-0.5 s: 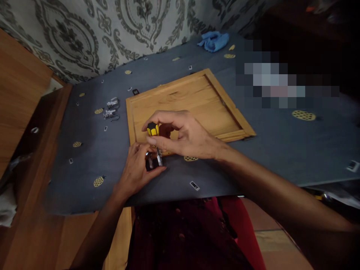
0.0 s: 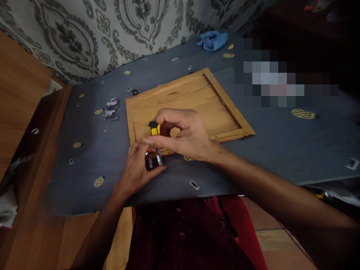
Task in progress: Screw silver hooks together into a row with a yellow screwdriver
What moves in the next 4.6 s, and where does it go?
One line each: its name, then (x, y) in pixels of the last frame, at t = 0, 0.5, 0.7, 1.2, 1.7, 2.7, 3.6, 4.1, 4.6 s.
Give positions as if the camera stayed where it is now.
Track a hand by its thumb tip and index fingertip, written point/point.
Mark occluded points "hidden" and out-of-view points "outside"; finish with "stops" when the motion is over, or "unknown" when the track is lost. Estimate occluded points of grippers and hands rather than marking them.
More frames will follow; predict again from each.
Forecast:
right hand: (142, 140)/(164, 137) (143, 135)/(163, 137) (142, 138)/(161, 138) (140, 147)/(163, 141) (143, 135)/(165, 137) (141, 144)/(164, 142) (141, 143)/(162, 142) (140, 146)/(159, 144) (143, 136)/(162, 140)

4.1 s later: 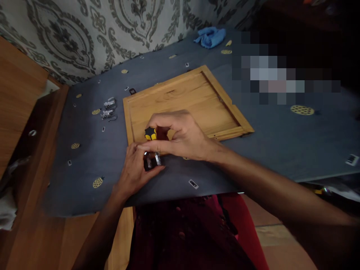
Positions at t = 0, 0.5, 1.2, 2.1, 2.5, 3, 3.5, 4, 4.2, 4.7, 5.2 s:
yellow and black screwdriver: (152, 137) (154, 132) (151, 135) (153, 134) (151, 136) (153, 138) (156, 131) (154, 134) (153, 135) (148, 138) (150, 138)
right hand: (136, 147)/(155, 144) (139, 137)/(159, 140) (139, 142)/(150, 144) (137, 139)/(160, 139) (138, 142)/(158, 142) (135, 147)/(161, 142) (142, 133)/(163, 138) (140, 135)/(160, 141) (139, 138)/(158, 141) (140, 146)/(144, 144) (140, 146)/(145, 142)

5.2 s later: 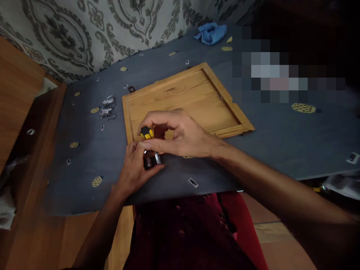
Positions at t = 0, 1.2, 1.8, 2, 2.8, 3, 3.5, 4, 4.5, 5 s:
yellow and black screwdriver: (149, 137) (148, 143) (152, 132) (151, 133) (148, 138) (149, 138) (153, 130) (150, 133) (149, 135) (149, 136)
right hand: (139, 145)/(145, 141) (133, 150)/(156, 148) (136, 137)/(158, 138) (136, 138)/(157, 138) (136, 145)/(154, 143) (135, 144)/(156, 142) (141, 129)/(162, 137) (137, 135)/(157, 140) (137, 139)/(155, 141) (138, 141)/(155, 142)

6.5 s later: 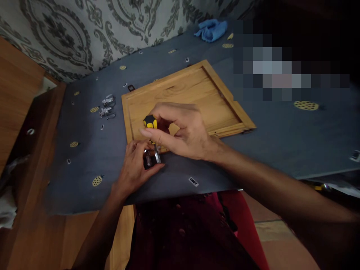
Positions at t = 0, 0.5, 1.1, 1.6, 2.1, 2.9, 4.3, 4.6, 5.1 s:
yellow and black screwdriver: (151, 128) (150, 132) (149, 132) (150, 133) (148, 136) (148, 138) (148, 137) (148, 138) (155, 125)
right hand: (140, 128)/(160, 136) (138, 135)/(156, 138) (136, 138)/(155, 140) (134, 138)/(157, 139) (134, 143)/(152, 141) (136, 142)/(152, 143) (135, 145)/(151, 141) (135, 142)/(153, 143) (141, 124)/(164, 134)

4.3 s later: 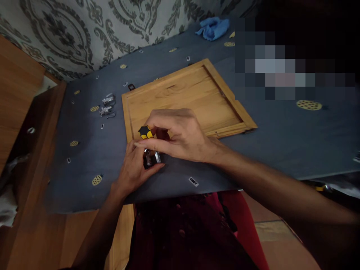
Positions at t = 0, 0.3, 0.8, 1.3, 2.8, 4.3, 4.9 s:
yellow and black screwdriver: (147, 137) (147, 138) (155, 125) (151, 130) (147, 136) (158, 117) (161, 101)
right hand: (134, 145)/(150, 141) (135, 142)/(153, 143) (140, 124)/(163, 133) (138, 131)/(161, 137) (135, 140)/(150, 141) (146, 113)/(165, 126) (160, 91)/(162, 97)

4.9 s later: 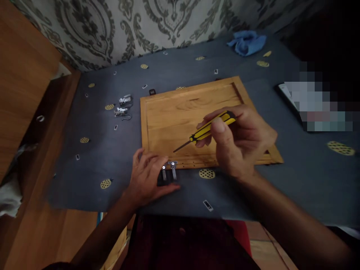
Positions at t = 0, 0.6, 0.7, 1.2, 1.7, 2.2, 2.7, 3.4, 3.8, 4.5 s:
yellow and black screwdriver: (205, 131) (195, 157) (195, 157) (190, 159) (188, 161) (185, 162) (185, 162) (199, 161) (194, 162) (189, 162)
right hand: (208, 121)/(205, 126) (198, 155)/(193, 151) (197, 156)/(192, 152) (191, 158)/(187, 154) (183, 162)/(183, 157) (178, 163)/(181, 161) (177, 160)/(183, 163) (193, 159)/(197, 158) (186, 160)/(190, 163) (178, 167)/(187, 168)

